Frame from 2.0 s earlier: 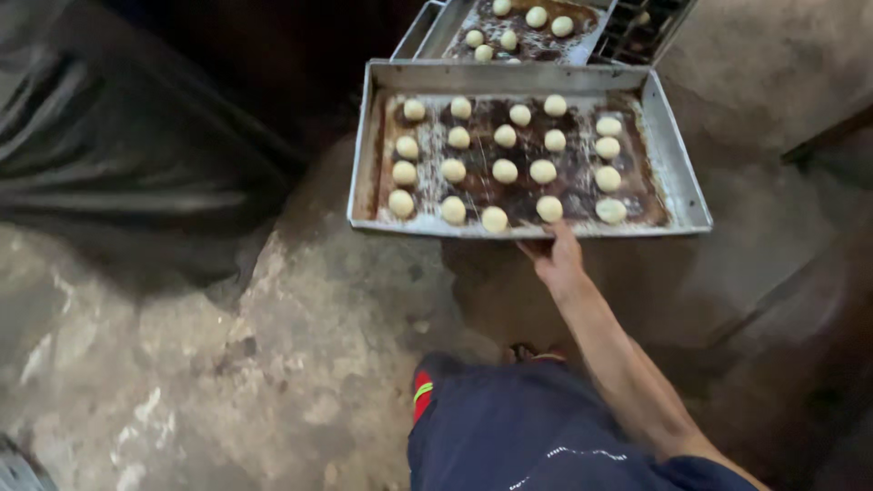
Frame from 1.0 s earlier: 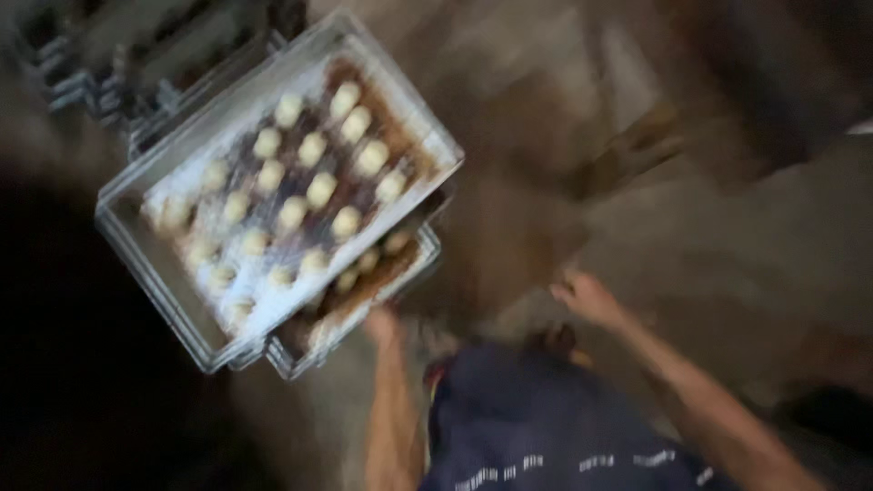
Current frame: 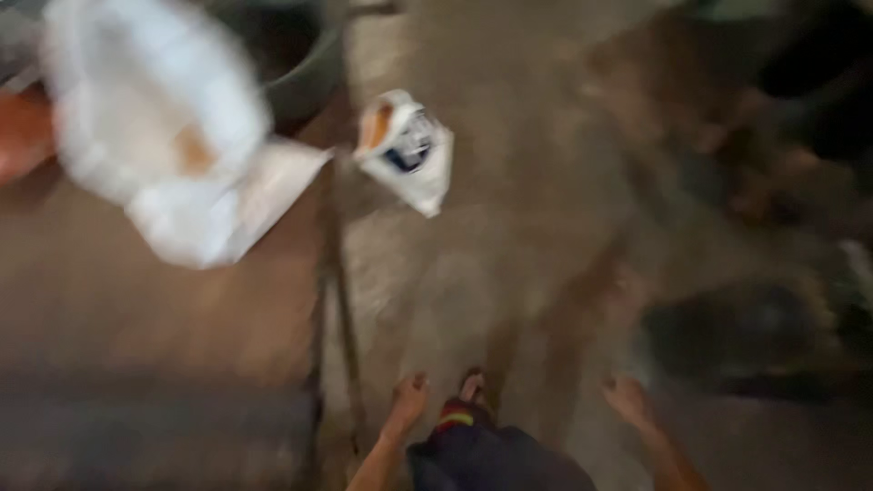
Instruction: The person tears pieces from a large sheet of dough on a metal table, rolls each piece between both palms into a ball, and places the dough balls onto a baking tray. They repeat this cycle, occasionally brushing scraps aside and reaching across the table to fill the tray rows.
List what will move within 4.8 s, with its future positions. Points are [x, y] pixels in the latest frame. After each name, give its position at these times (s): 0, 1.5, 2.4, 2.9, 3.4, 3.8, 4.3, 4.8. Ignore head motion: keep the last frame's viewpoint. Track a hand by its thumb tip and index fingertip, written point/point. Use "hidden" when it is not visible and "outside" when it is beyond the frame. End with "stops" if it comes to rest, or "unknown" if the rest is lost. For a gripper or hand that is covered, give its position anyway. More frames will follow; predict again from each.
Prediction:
left hand: [434, 371]/[429, 365] outside outside outside outside outside outside outside
right hand: [589, 376]/[597, 363] outside outside outside outside outside outside outside

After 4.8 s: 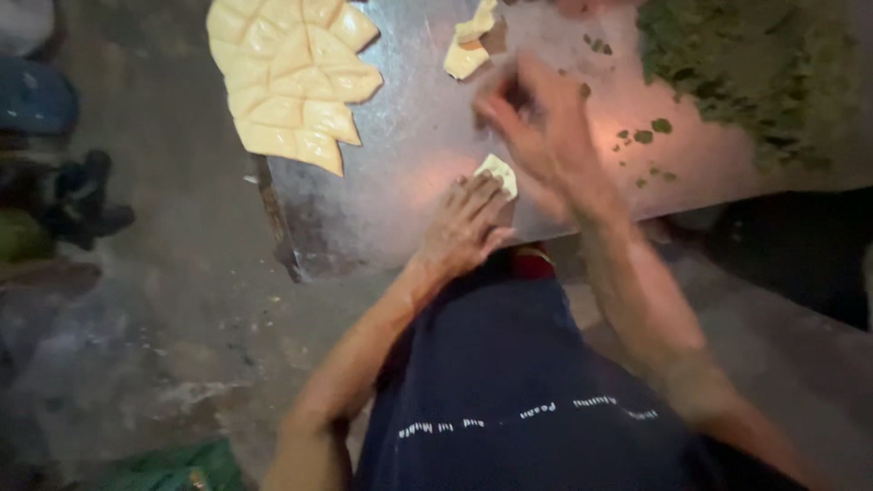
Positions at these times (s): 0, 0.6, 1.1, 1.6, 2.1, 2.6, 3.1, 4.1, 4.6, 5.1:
pale dough piece: [495, 177] [489, 187] [501, 179] [509, 154] [488, 148] [480, 159] [460, 211] hidden hidden hidden
angular pale dough piece: [464, 60] [464, 60] [464, 60] [464, 60] [464, 60] [464, 60] [464, 60] [416, 156] [414, 151] [423, 172]
left hand: [505, 229]/[501, 195] [480, 198]/[477, 155] [486, 184]/[496, 175] [487, 162]/[506, 144] [491, 164]/[491, 131] [379, 214]/[361, 181] [372, 189]/[366, 159] [411, 182]/[401, 176] [417, 155]/[415, 146] [408, 133]/[419, 154]
right hand: [493, 120]/[500, 121] [701, 191]/[735, 159] [735, 168]/[741, 142] [519, 158]/[527, 125] [505, 176]/[494, 153] [471, 175]/[480, 161] [456, 201]/[456, 191] unknown

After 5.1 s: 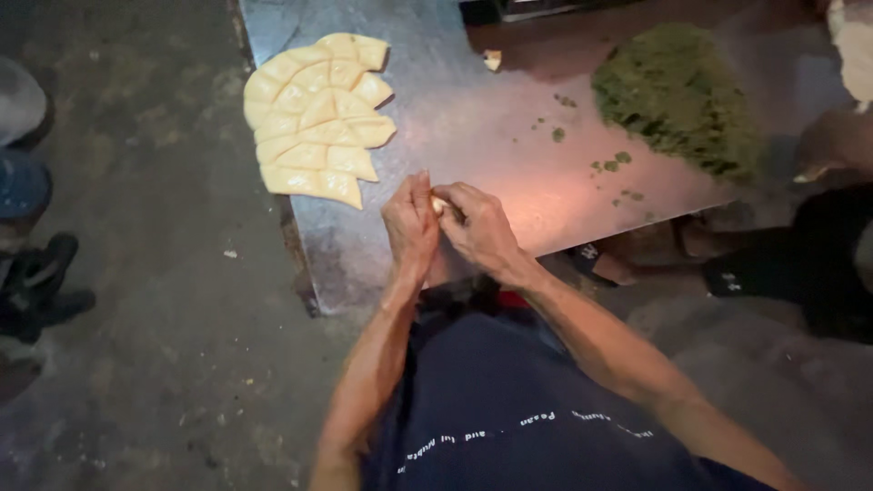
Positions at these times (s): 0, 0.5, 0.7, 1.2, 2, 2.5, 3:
angular pale dough piece: [436, 205] [503, 216] [477, 211] [508, 227] [492, 178] [466, 177] [534, 224]
left hand: [420, 175]/[426, 196] [499, 244]/[501, 228] [492, 264]/[496, 239] [497, 240]/[512, 218] [468, 186]/[488, 170] [472, 190]/[462, 166] [439, 227]/[430, 197]
right hand: [447, 209]/[441, 192] [498, 147]/[498, 136] [499, 171]/[485, 200] [694, 84]/[686, 57] [504, 191]/[494, 174] [480, 185]/[471, 168] [526, 230]/[519, 206]

